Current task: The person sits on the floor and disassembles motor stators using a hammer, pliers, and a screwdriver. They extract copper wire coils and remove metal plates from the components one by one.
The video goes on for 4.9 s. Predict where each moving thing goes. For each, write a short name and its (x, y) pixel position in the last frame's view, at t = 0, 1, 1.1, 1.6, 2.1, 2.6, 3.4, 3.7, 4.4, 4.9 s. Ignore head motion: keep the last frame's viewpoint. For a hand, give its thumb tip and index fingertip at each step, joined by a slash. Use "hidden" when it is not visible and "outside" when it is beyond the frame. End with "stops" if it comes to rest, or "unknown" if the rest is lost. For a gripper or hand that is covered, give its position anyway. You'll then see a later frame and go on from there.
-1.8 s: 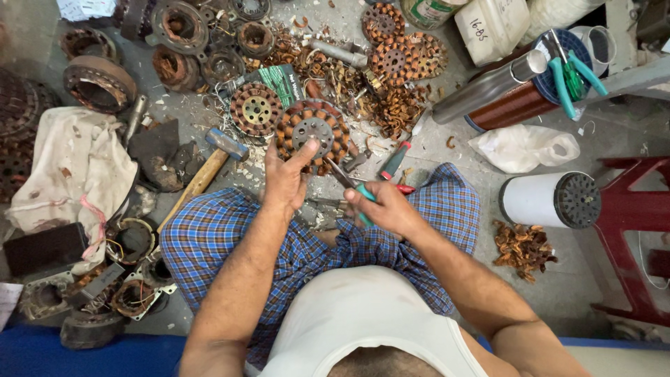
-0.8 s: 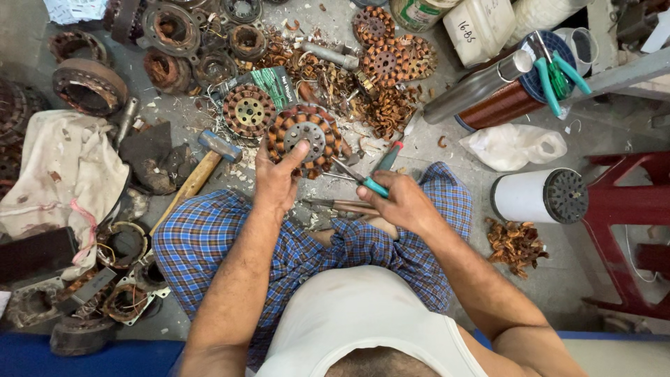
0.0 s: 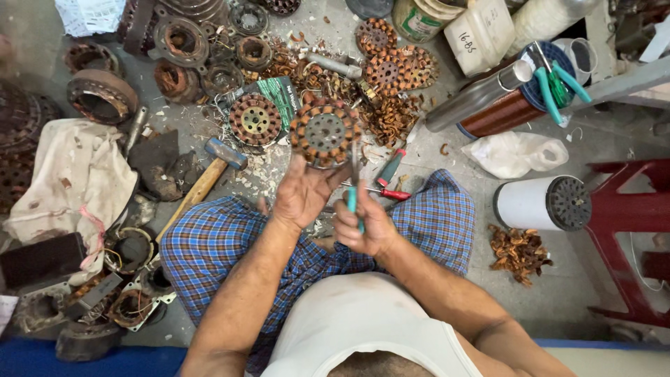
round copper-wound stator with grey center: (325, 133) (313, 147) (318, 153) (306, 140) (310, 144) (324, 144) (309, 144) (314, 148) (326, 155) (316, 140)
teal-handled long-nose pliers: (354, 188) (356, 203) (357, 211) (340, 212) (359, 195) (356, 204) (378, 190) (379, 193) (364, 215) (337, 208)
left hand: (297, 163)/(318, 135) (313, 158)/(302, 132) (314, 159)/(310, 132) (300, 148)/(300, 136) (312, 158)/(284, 142) (313, 158)/(319, 138) (313, 158)/(296, 135) (317, 161)/(297, 137) (321, 162)/(320, 136) (298, 148)/(310, 137)
right hand: (365, 182)/(352, 207) (369, 195)/(376, 225) (373, 198)/(374, 238) (341, 222)/(330, 228) (354, 206)/(358, 215) (370, 197)/(372, 231) (372, 206)/(376, 208) (374, 208)/(380, 211) (375, 212)/(381, 236) (337, 216)/(331, 230)

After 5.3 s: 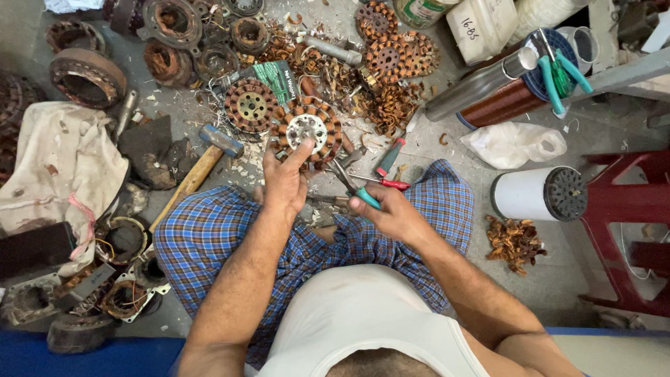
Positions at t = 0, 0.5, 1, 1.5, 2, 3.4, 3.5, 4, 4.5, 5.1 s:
round copper-wound stator with grey center: (307, 133) (320, 142) (309, 137) (318, 141) (332, 138) (328, 147) (328, 136) (307, 138) stops
teal-handled long-nose pliers: (355, 190) (351, 206) (370, 191) (374, 189) (368, 200) (363, 211) (365, 203) (355, 215) (354, 195) (348, 207)
left hand: (308, 144)/(285, 129) (315, 153)/(301, 129) (310, 147)/(289, 124) (318, 154)/(299, 124) (299, 143)/(324, 124) (325, 158)/(315, 127) (317, 151)/(317, 128) (309, 148)/(289, 130) (317, 154)/(299, 132) (311, 147)/(307, 128)
right hand: (352, 205)/(357, 211) (368, 194)/(370, 226) (367, 206)/(370, 210) (367, 204)/(375, 207) (381, 196)/(375, 225) (377, 198)/(385, 230) (376, 197)/(381, 230) (351, 227)/(345, 230) (353, 201)/(358, 225) (352, 220)/(341, 232)

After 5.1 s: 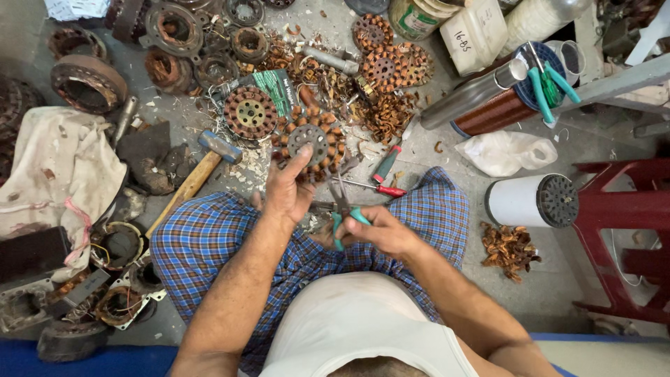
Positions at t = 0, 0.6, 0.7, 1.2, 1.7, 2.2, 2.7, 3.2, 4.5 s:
round copper-wound stator with grey center: (309, 143) (315, 149) (314, 149) (310, 144) (315, 150) (308, 155) (286, 148) (284, 149) (276, 145)
teal-handled long-nose pliers: (344, 210) (370, 192) (369, 194) (347, 198) (358, 152) (337, 166) (340, 183) (331, 191) (321, 187)
left hand: (307, 152)/(304, 133) (318, 161)/(293, 126) (318, 160)/(300, 124) (286, 140)/(304, 130) (291, 144)/(289, 127) (293, 151)/(302, 140) (243, 136)/(282, 124) (261, 139)/(284, 122) (295, 150)/(258, 120)
right hand: (348, 223)/(337, 236) (366, 204)/(376, 210) (360, 205)/(367, 217) (354, 202)/(343, 229) (350, 161)/(345, 170) (325, 185)/(336, 159) (343, 198)/(346, 189) (332, 210)/(344, 199) (313, 199)/(330, 193)

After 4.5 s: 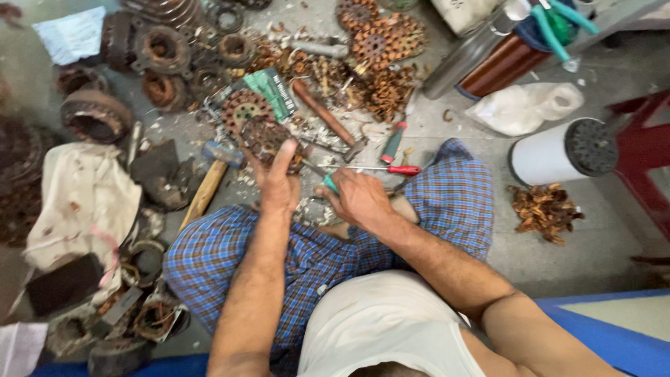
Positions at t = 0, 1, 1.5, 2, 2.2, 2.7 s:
teal-handled long-nose pliers: (326, 178) (409, 106) (338, 168) (335, 179) (327, 175) (320, 166)
left hand: (289, 145)/(251, 123) (245, 132)/(275, 116) (253, 133)/(285, 124) (257, 134)/(281, 127) (259, 135)/(279, 129) (258, 134)/(273, 117)
right hand: (319, 191)/(336, 183) (412, 120)/(414, 113) (357, 182)/(352, 173) (335, 197)/(343, 183) (332, 196)/(343, 185) (315, 179)/(325, 195)

